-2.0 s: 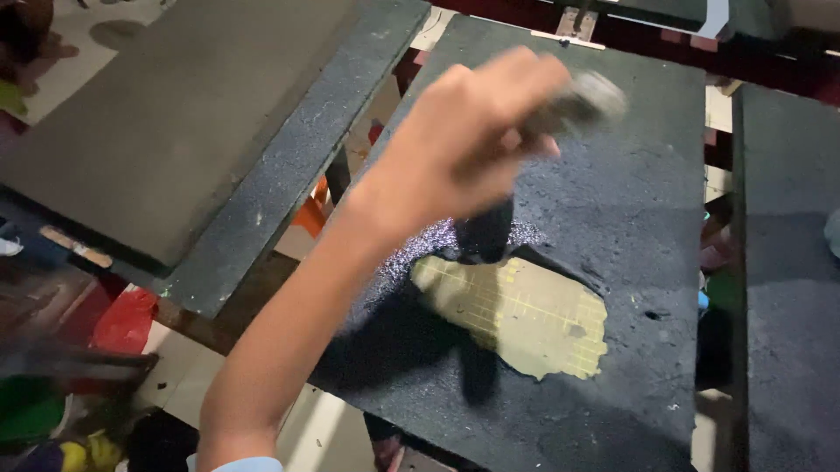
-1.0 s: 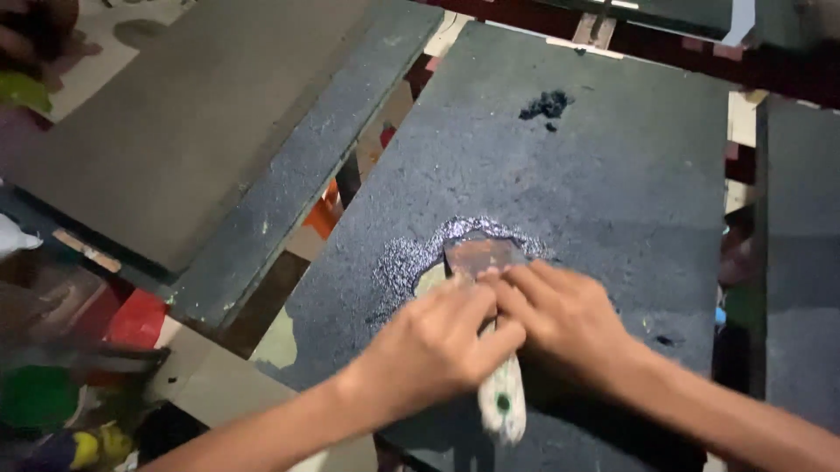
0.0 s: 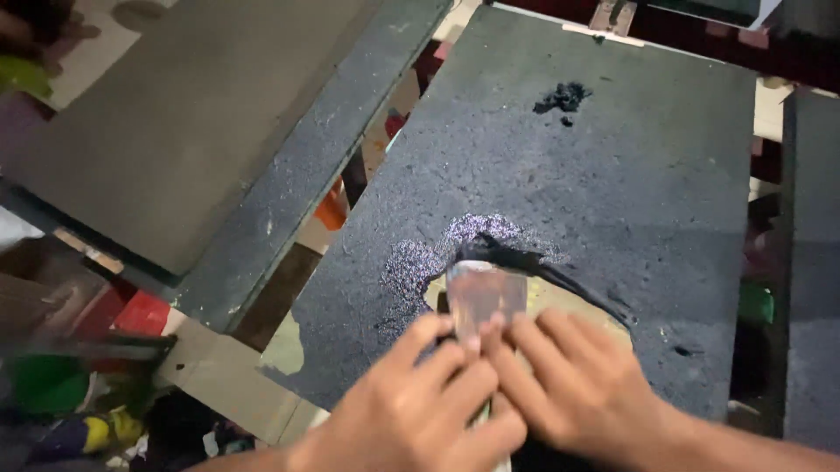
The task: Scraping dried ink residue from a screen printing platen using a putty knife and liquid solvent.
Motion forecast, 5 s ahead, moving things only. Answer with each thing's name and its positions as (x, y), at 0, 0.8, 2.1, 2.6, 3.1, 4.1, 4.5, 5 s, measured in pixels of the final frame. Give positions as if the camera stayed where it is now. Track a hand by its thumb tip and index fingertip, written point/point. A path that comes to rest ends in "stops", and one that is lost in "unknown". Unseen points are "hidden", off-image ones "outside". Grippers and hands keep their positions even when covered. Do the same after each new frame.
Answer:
putty knife with speckled white-green handle: (488, 387) (492, 360) (499, 353) (493, 342) (489, 370) (503, 346) (537, 238) (499, 324)
left hand: (523, 394)/(490, 407) (479, 297)/(485, 299) (490, 301)/(500, 274) (484, 293)/(504, 259) (484, 309)/(498, 284) (499, 280)/(505, 259) (513, 255)/(492, 242) (485, 344)/(510, 275)
right hand: (490, 339)/(498, 335) (499, 310)/(494, 296) (513, 296)/(507, 298) (508, 291)/(506, 285) (514, 308)/(505, 309) (511, 275)/(509, 285) (537, 262)/(553, 267) (517, 310)/(521, 308)

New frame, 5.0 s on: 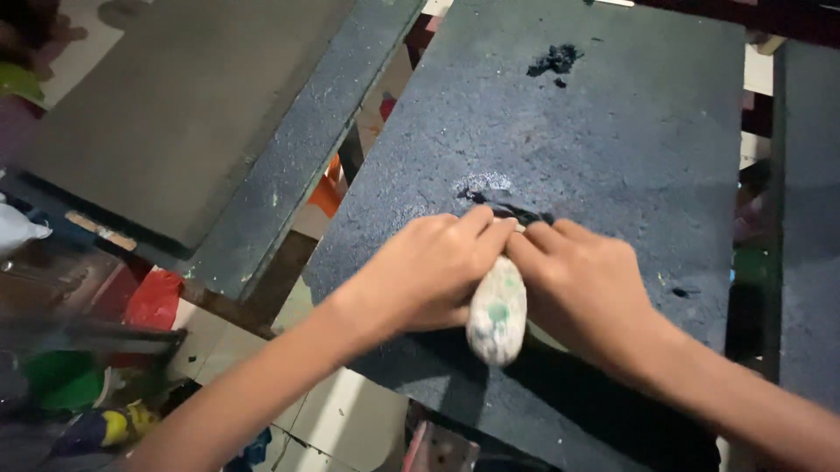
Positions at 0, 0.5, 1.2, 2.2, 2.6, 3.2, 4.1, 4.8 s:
putty knife with speckled white-green handle: (499, 275) (515, 300) (534, 202) (600, 292) (622, 331) (565, 114) (689, 250) (498, 298)
lump of scraped black ink: hidden hidden hidden (526, 165) (540, 199) (533, 60) (552, 81) (552, 81)
left hand: (486, 296)/(507, 226) (517, 237)/(512, 228) (504, 186)/(523, 146) (481, 172)/(487, 128) (539, 211)/(528, 189) (508, 48)/(530, 29) (526, 74)/(546, 25) (496, 273)/(495, 247)
right hand: (516, 262)/(520, 259) (528, 237)/(523, 253) (521, 190)/(529, 181) (564, 256)/(550, 227) (581, 287)/(566, 265) (560, 90)/(551, 75) (658, 213)/(627, 202) (517, 255)/(515, 252)

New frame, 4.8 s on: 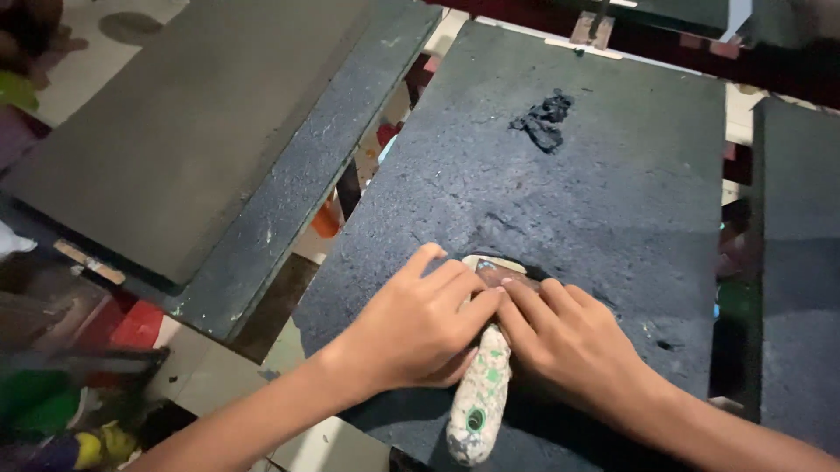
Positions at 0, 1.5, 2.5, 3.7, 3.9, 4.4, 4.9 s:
putty knife with speckled white-green handle: (490, 351) (509, 301) (498, 332) (506, 337) (512, 360) (603, 252) (566, 287)
left hand: (488, 328)/(488, 301) (506, 244)/(497, 255) (496, 271)/(476, 303) (507, 275)/(484, 307) (517, 299)/(493, 320) (470, 286)/(468, 222) (483, 281)/(480, 288)
right hand: (509, 307)/(507, 303) (533, 244)/(531, 266) (507, 280)/(509, 283) (527, 281)/(534, 308) (535, 302)/(530, 300) (554, 280)/(573, 216) (596, 302)/(602, 271)

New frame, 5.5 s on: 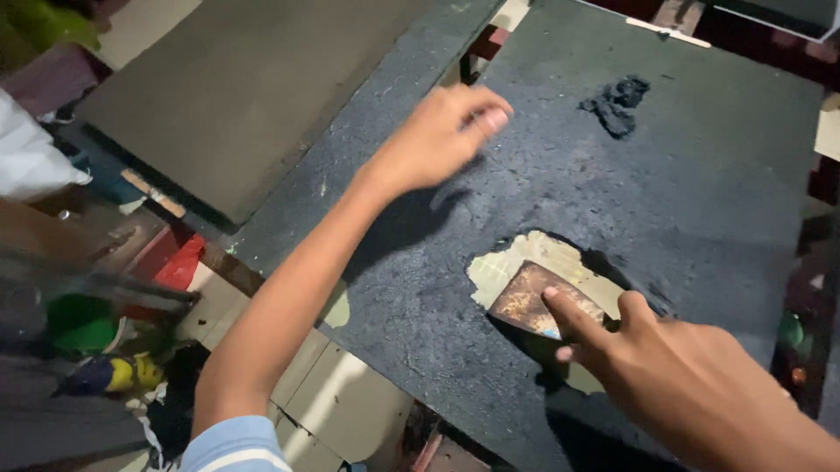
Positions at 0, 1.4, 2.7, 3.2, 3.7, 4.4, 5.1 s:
putty knife with speckled white-green handle: (606, 338) (506, 211) (580, 298) (573, 309) (564, 304) (593, 291) (553, 276)
left hand: (500, 123)/(510, 123) (454, 112)/(453, 97) (441, 111)/(441, 101) (453, 123)/(447, 121) (457, 127)/(449, 123) (452, 125)/(455, 142) (455, 136)/(454, 111)
right hand: (600, 369)/(547, 288) (522, 219)/(494, 179) (568, 308)/(539, 268) (535, 328)/(494, 252) (539, 331)/(483, 260) (573, 318)/(527, 262) (531, 288)/(506, 263)

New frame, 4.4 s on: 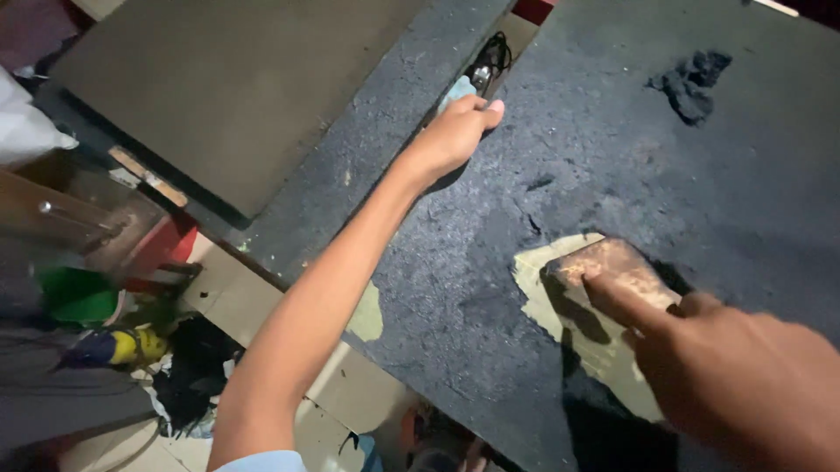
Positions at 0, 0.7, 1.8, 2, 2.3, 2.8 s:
putty knife with speckled white-green handle: (669, 312) (628, 296) (643, 337) (641, 330) (623, 322) (639, 346)
left hand: (501, 102)/(498, 122) (513, 119)/(508, 87) (585, 258)/(566, 297) (590, 249)/(567, 301) (586, 236)/(561, 284) (588, 268)/(565, 297)
right hand: (644, 341)/(585, 270) (605, 311)/(566, 273) (588, 275)/(584, 263) (597, 268)/(585, 260) (610, 259)/(584, 250) (602, 281)/(583, 270)

